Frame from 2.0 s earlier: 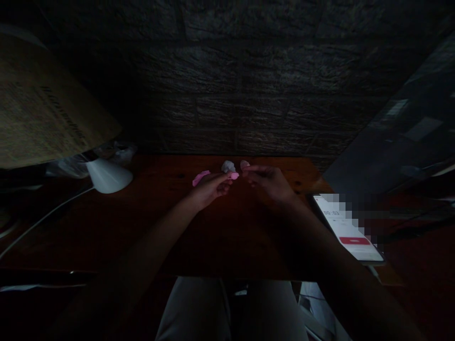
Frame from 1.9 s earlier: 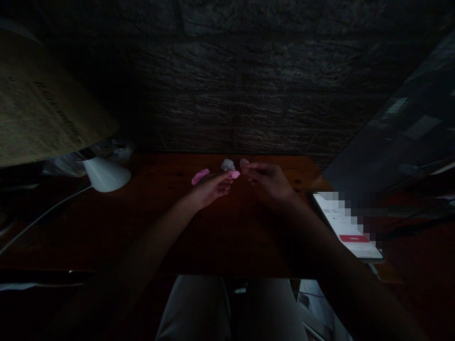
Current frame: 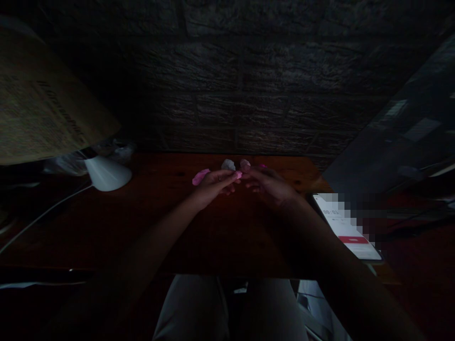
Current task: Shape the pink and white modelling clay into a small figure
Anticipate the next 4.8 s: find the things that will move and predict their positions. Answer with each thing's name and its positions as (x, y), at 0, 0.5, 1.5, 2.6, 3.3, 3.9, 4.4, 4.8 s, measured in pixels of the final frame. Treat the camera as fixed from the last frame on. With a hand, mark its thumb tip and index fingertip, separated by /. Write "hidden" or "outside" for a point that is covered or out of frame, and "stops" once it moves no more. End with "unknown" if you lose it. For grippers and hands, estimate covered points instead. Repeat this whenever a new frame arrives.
small pink clay piece: (238, 175) (237, 172) (231, 167) stops
left hand: (241, 176)/(242, 177) (239, 172)/(239, 174) (234, 167)/(232, 162) (229, 166)/(228, 166) (229, 164)/(228, 163) stops
right hand: (241, 169)/(240, 175) (232, 181)/(237, 178) (243, 171)/(245, 167) (246, 169)/(247, 163) (243, 170)/(244, 167) (243, 169)/(243, 169) (242, 166)/(243, 172) (241, 175)/(240, 169)

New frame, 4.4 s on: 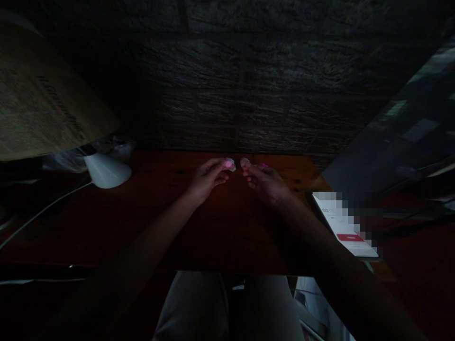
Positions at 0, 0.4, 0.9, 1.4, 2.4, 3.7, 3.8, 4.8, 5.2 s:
left hand: (230, 162)/(229, 164) (229, 161)/(229, 163) (236, 169)/(235, 164) (238, 175)/(236, 167) (237, 176)/(233, 167) (237, 174)/(233, 166) (236, 171)/(233, 165) (238, 173)/(234, 165) (237, 175)/(235, 166)

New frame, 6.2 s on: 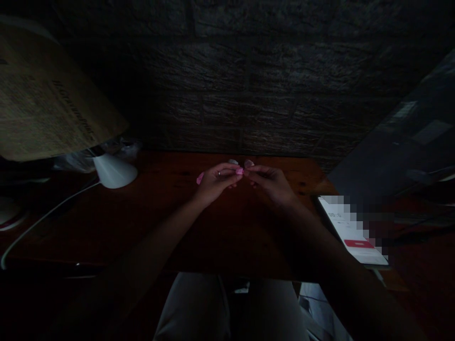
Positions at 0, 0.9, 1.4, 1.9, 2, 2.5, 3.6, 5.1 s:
left hand: (243, 177)/(241, 170) (242, 171)/(242, 165) stops
right hand: (242, 173)/(241, 173) (247, 166)/(246, 173) (242, 174)/(242, 167) (240, 174)/(239, 171) (240, 174)/(239, 171) (240, 175)/(239, 172) (242, 170)/(239, 173) (241, 172)/(240, 164)

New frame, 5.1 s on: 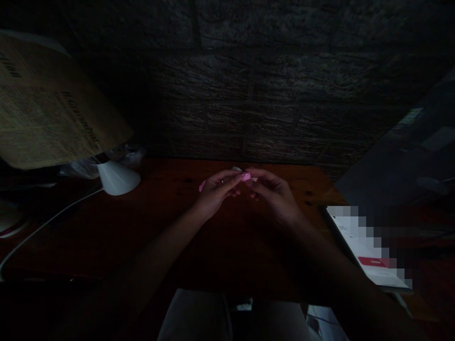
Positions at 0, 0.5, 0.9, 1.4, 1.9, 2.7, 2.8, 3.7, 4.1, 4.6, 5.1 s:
right hand: (245, 181)/(244, 172) (248, 178)/(248, 179) (247, 179)/(246, 180) (247, 179)/(246, 179) (249, 180)/(246, 181) (253, 175)/(252, 173) (253, 175)/(252, 173) (245, 181)/(243, 178) stops

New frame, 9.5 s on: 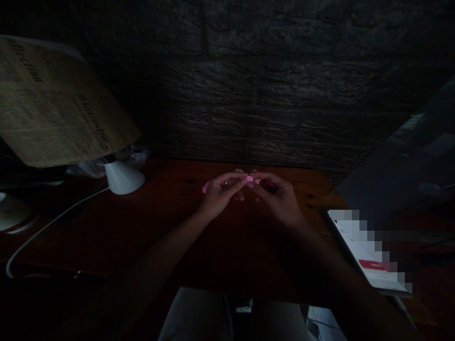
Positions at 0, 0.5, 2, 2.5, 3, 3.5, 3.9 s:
right hand: (247, 184)/(247, 179) (248, 184)/(248, 178) (252, 180)/(249, 175) (249, 184)/(247, 177) (249, 185)/(248, 176) (251, 183)/(249, 176) (255, 179)/(252, 175)

